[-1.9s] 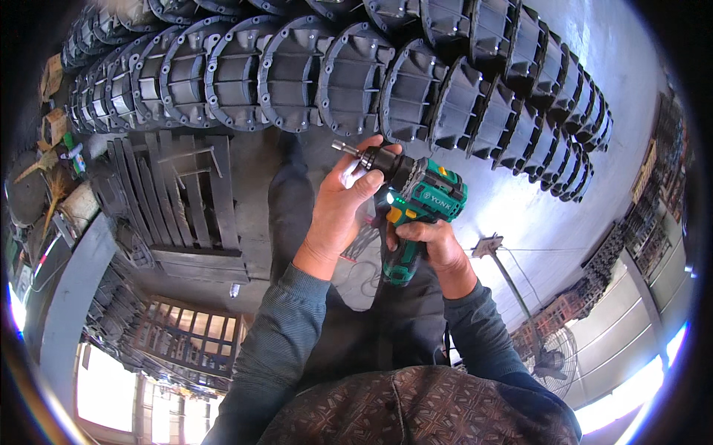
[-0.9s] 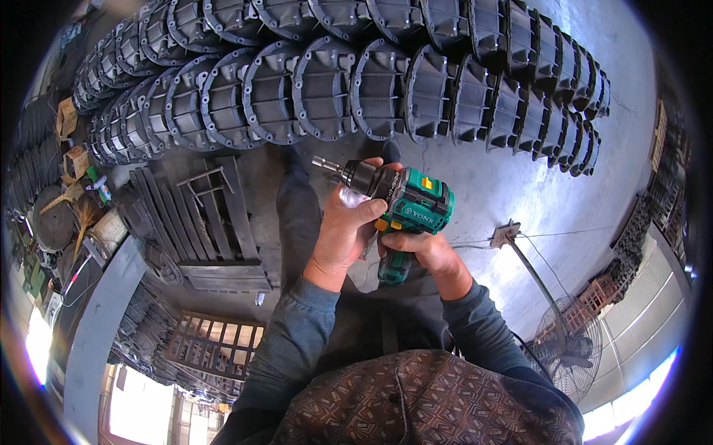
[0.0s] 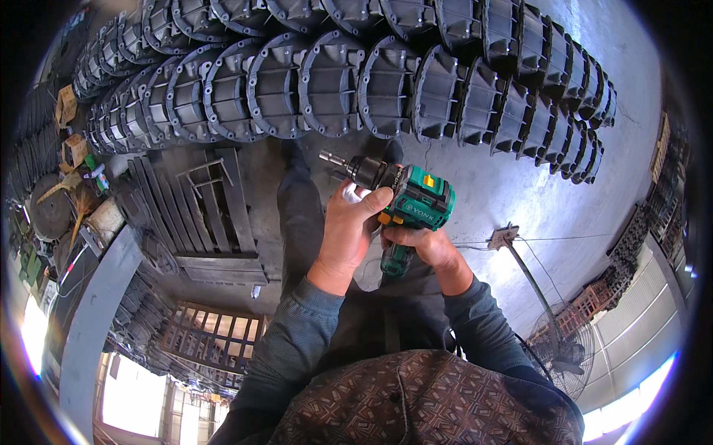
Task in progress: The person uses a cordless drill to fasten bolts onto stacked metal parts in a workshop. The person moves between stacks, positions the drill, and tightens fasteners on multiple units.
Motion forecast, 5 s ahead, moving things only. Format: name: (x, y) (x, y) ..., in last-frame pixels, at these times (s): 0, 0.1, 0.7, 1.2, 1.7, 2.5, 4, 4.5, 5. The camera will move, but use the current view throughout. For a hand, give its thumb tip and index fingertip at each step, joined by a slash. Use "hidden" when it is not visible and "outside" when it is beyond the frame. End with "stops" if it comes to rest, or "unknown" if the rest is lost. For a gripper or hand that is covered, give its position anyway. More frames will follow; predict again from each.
green cordless drill: (412, 200) (412, 200) (405, 195) (387, 195) (385, 195) (384, 192) (373, 161) stops
left hand: (388, 192)/(386, 167) (387, 190)/(386, 166) (378, 183)/(377, 164) (360, 186)/(361, 160) (354, 179)/(355, 167) (352, 179)/(352, 164) (288, 232)/(280, 226) stops
right hand: (387, 235)/(384, 213) (387, 234)/(384, 213) (383, 229)/(379, 205) (371, 226)/(368, 207) (364, 228)/(360, 206) (368, 223)/(364, 202) (355, 171)/(360, 164) (357, 173)/(363, 162) (362, 175)/(365, 169)

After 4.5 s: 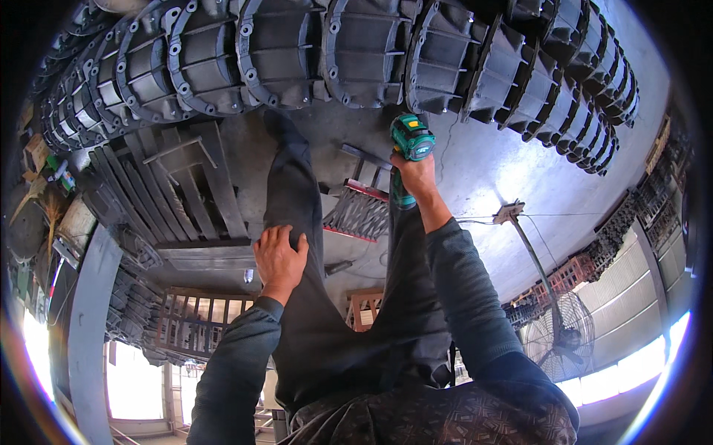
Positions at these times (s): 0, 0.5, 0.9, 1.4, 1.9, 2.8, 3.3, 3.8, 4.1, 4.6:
green cordless drill: (411, 142) (408, 142) (448, 79) (376, 11) (372, 5) outside (406, 43) (363, 130) stops
left hand: (301, 237)/(288, 227) (304, 235)/(291, 228) (305, 235)/(292, 228) (304, 232)/(292, 227) (302, 232)/(290, 227) (298, 236)/(288, 228) (289, 240)/(281, 233) (271, 258)/(262, 249) (257, 258)/(251, 252) (249, 258)/(244, 252)
right hand: (391, 159)/(397, 143) (396, 161)/(398, 152) (417, 104)/(417, 93) (354, 37)/(357, 41) (349, 30)/(351, 23) (361, 29)/(365, 24) (386, 76)/(380, 61) (346, 157)/(346, 145) stops

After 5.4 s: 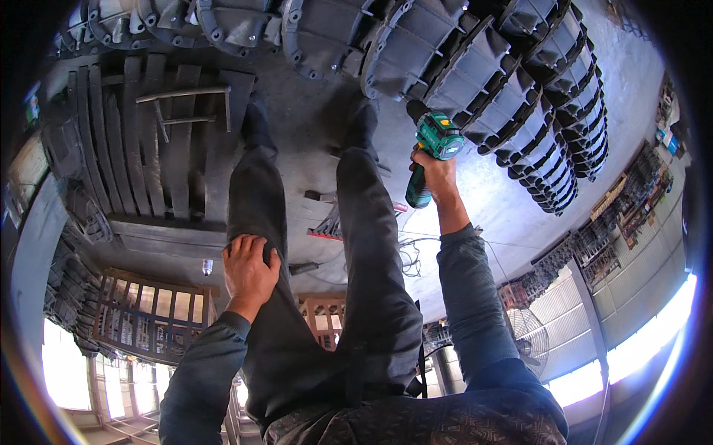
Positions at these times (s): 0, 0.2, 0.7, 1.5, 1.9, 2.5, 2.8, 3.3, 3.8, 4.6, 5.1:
green cordless drill: (437, 139) (438, 138) (403, 138) (380, 114) (385, 112) (383, 111) (401, 125) (450, 4) (453, 2) outside outside
right hand: (415, 155)/(416, 145) (417, 154)/(416, 140) (383, 160)/(381, 143) (353, 130)/(359, 121) (360, 130)/(364, 123) (359, 130)/(362, 127) (378, 139)/(377, 131) (420, 15)/(419, 8) (423, 12)/(424, 4) (442, 10)/(442, 8) (445, 11)/(443, 5)

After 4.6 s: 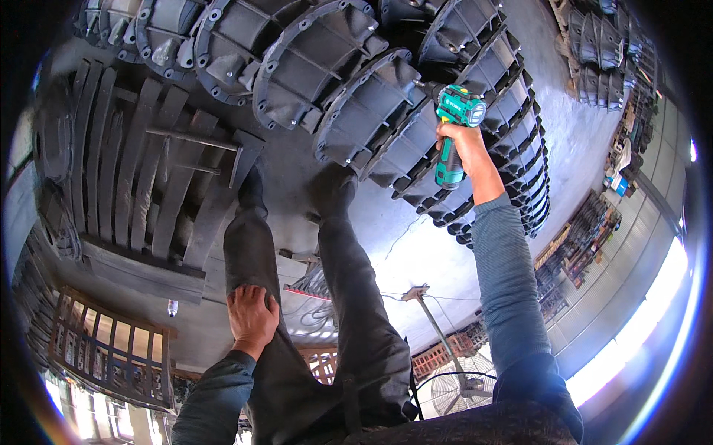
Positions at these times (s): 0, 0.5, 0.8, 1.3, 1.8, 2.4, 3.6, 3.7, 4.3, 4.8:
green cordless drill: (459, 113) (457, 112) (477, 123) (422, 57) (426, 49) (424, 49) (452, 373) (456, 424) outside outside
left hand: (272, 298)/(263, 294) (270, 298)/(262, 293) (271, 296)/(262, 291) (270, 294)/(262, 292) (270, 295)/(262, 292) (269, 297)/(261, 295) (276, 360)/(262, 319) outside/(318, 410) unknown
right hand: (438, 128)/(437, 124) (440, 128)/(438, 120) (457, 137)/(452, 123) (396, 75)/(397, 74) (404, 67)/(402, 65) (402, 73)/(403, 70) (410, 422)/(377, 386) outside/(377, 442) outside outside

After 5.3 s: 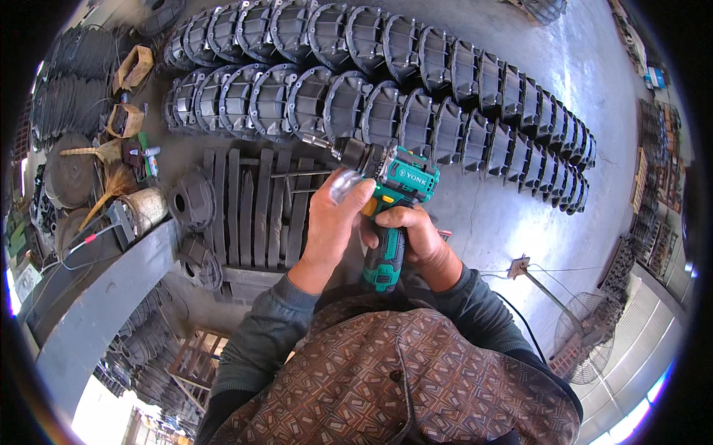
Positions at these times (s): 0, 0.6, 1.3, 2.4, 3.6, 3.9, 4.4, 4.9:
green cordless drill: (398, 181) (392, 205) (376, 158) (373, 159) (380, 163) (405, 138) (415, 157) (410, 171)
left hand: (370, 182)/(369, 183) (353, 195)/(361, 185) (267, 229)/(260, 221) (256, 227)/(255, 223) (304, 212)/(302, 205) (330, 185)/(325, 184) (334, 175)/(328, 177) (329, 174)/(323, 178)
right hand: (381, 217)/(362, 206) (377, 234)/(370, 218) (363, 167)/(364, 169) (361, 167)/(362, 166) (368, 172)/(369, 171) (391, 148)/(392, 146) (402, 165)/(405, 163) (398, 178)/(401, 176)

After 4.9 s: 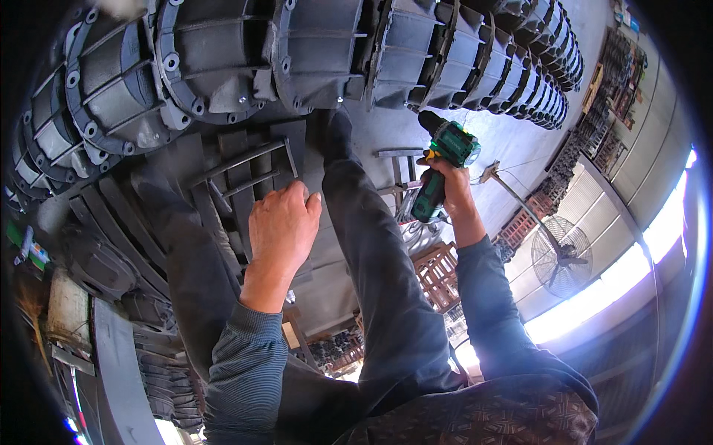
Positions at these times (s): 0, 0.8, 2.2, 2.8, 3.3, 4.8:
green cordless drill: (451, 149) (454, 29) outside outside outside (353, 76)
left hand: (315, 196)/(301, 201) (313, 190)/(298, 196) (318, 187)/(303, 192) (316, 181)/(300, 187) (302, 174)/(289, 183) (296, 182)/(282, 188)
right hand: (433, 162)/(430, 151) (426, 45)/(419, 34) (426, 20)/(423, 14) outside outside (339, 117)/(339, 103)

